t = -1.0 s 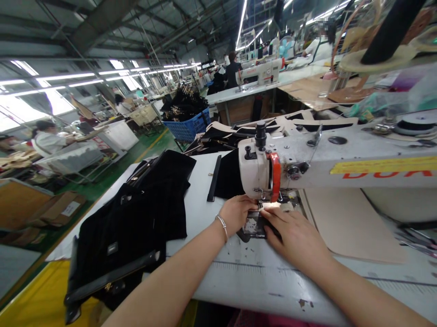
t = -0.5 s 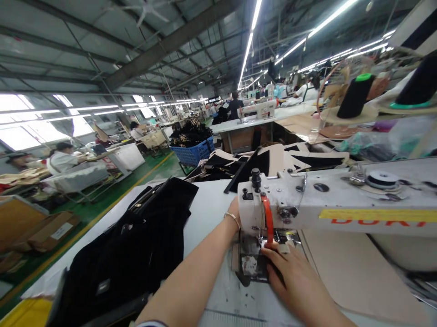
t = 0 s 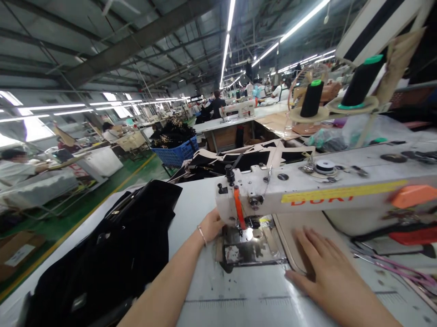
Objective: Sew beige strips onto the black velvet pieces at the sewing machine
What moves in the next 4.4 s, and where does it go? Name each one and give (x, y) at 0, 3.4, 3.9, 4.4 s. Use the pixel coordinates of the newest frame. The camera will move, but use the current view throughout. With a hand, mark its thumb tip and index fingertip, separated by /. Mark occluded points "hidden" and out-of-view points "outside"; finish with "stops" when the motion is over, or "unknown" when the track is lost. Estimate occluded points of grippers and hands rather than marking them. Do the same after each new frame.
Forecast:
beige panel: (311, 234) hidden (260, 315) outside
black velvet piece with zipper trim: hidden outside (204, 305) outside
left hand: (231, 222)/(236, 215) outside (198, 249)/(197, 233) (234, 244)/(234, 240)

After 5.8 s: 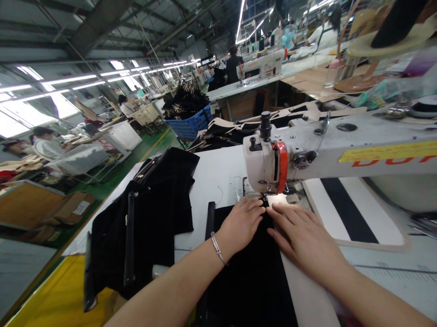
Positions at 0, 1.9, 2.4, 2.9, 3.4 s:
beige panel: (300, 283) (289, 229) (285, 215) (280, 204) (276, 198)
black velvet piece with zipper trim: (249, 275) (240, 218) (237, 200) (233, 183) (232, 173)
left hand: (263, 217)/(268, 210) (269, 286)/(281, 283) (265, 249)/(276, 245) (262, 221)/(270, 218) (257, 204)/(265, 203)
right hand: (272, 230)/(268, 210) (308, 306)/(286, 280) (291, 268)/(279, 248) (281, 239)/(274, 223) (275, 219)/(269, 205)

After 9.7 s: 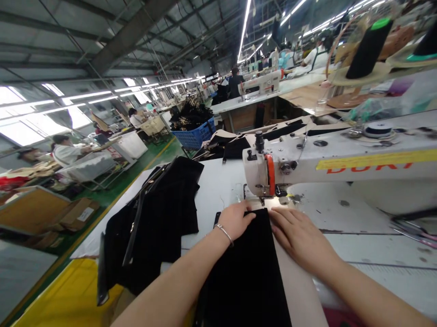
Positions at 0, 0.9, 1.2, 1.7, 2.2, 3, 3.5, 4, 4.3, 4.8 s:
beige panel with black and white stripes: (294, 272) (292, 271) (293, 273) (292, 273) (293, 274) (290, 255) (289, 250) (283, 230) (280, 221) (278, 217)
black velvet piece with zipper trim: (246, 271) (247, 263) (249, 266) (248, 266) (248, 268) (242, 253) (241, 239) (237, 217) (238, 212) (238, 206)
left hand: (253, 215)/(251, 211) (255, 206)/(253, 206) (256, 207)/(256, 207) (261, 219)/(265, 212) (259, 218)/(266, 210) outside/(283, 309) (273, 283)/(281, 255) (269, 251)/(275, 233) (265, 267)/(275, 259) (263, 256)/(272, 251)
right hand: (275, 229)/(269, 214) (268, 233)/(266, 210) (269, 233)/(266, 211) (269, 232)/(266, 211) (270, 231)/(267, 211) outside/(289, 306) unknown

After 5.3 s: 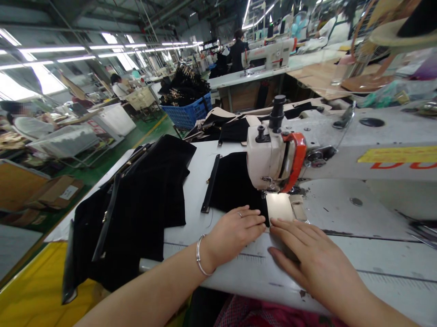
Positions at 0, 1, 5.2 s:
beige panel with black and white stripes: (280, 206) (276, 197) hidden
black velvet piece with zipper trim: (232, 184) (230, 164) hidden
left hand: (259, 236)/(268, 230) (255, 203)/(263, 199) outside
right hand: (277, 248)/(272, 230) (271, 216)/(267, 198) unknown

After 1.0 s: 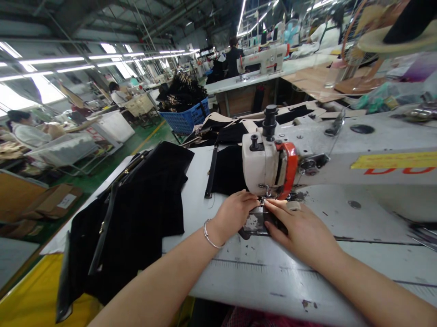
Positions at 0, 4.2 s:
left hand: (254, 208)/(262, 204) outside

